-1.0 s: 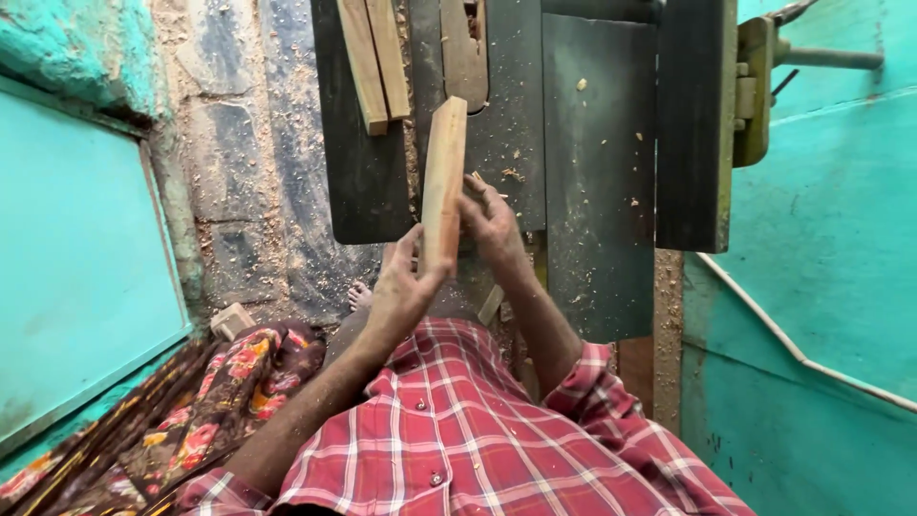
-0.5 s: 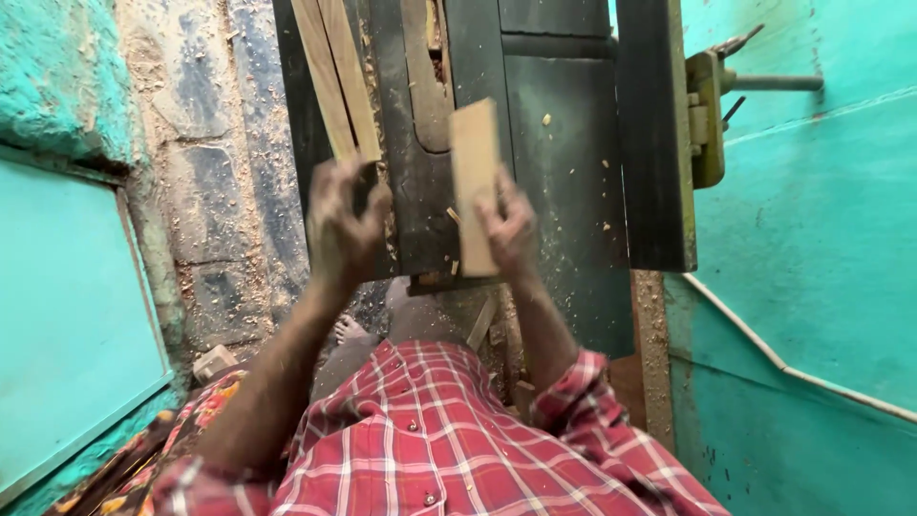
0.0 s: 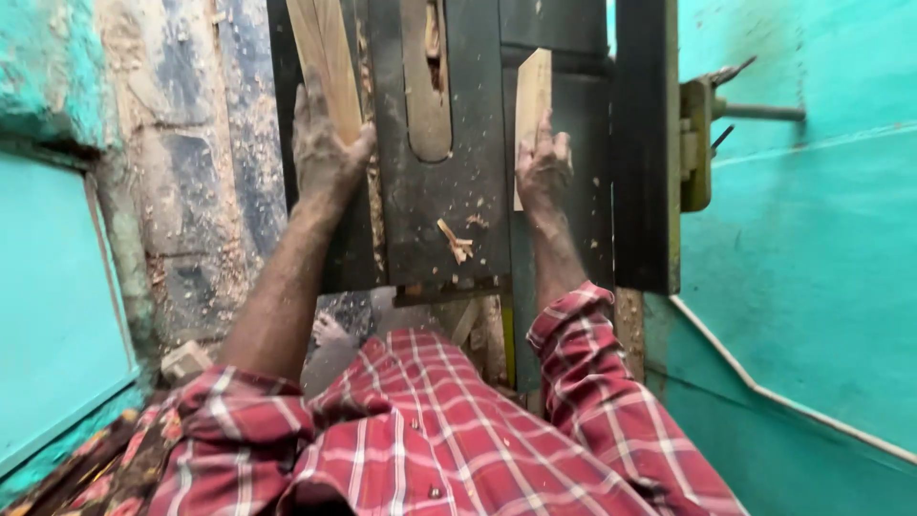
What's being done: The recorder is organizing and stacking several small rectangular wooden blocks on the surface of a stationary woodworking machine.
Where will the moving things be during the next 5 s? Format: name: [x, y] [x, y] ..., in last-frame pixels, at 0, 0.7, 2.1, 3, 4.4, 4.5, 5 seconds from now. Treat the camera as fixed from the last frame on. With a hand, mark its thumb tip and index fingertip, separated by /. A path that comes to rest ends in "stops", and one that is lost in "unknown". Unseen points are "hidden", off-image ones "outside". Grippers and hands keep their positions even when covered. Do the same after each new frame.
single wooden block: [533, 126] [538, 61] [354, 129] [355, 144] [395, 166] [395, 166] [382, 160]
pair of wooden blocks: [327, 64] [326, 75] [312, 113] [317, 157] [346, 193] [346, 197] [328, 180]
left hand: [366, 130]/[301, 66] [372, 161]/[295, 105] [343, 182]/[291, 150] [349, 192]/[292, 160] [352, 211]/[298, 174] [351, 213]/[295, 175] [356, 205]/[276, 168]
right hand: [525, 146]/[552, 110] [532, 77]/[555, 37] [364, 165]/[369, 122] [379, 175]/[369, 135] [432, 260]/[448, 222] [448, 251]/[455, 215] [381, 226]/[410, 161]

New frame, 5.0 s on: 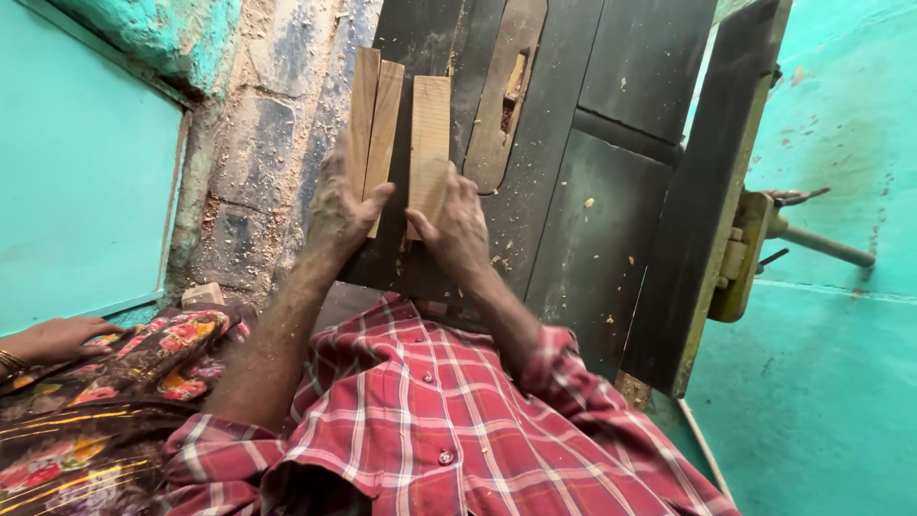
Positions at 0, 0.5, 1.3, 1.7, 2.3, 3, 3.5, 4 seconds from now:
single wooden block: [428, 155] [409, 135] [406, 146] [406, 171] [385, 191] [385, 191] [445, 153] [408, 82]
pair of wooden blocks: [371, 140] [378, 127] [374, 136] [375, 164] [379, 167] [387, 163] [424, 152] [397, 109]
left hand: [392, 187]/[333, 132] [383, 154]/[356, 120] [382, 164]/[347, 106] [371, 182]/[347, 143] [98, 182]/[231, 199] [158, 227]/[274, 232] [168, 203]/[283, 206] [228, 206]/[227, 187]
right hand: [408, 213]/[454, 163] [406, 169]/[416, 138] [402, 169]/[411, 149] [409, 196]/[406, 173] [492, 246]/[497, 214] outside [398, 183]/[458, 142] [377, 152]/[427, 102]

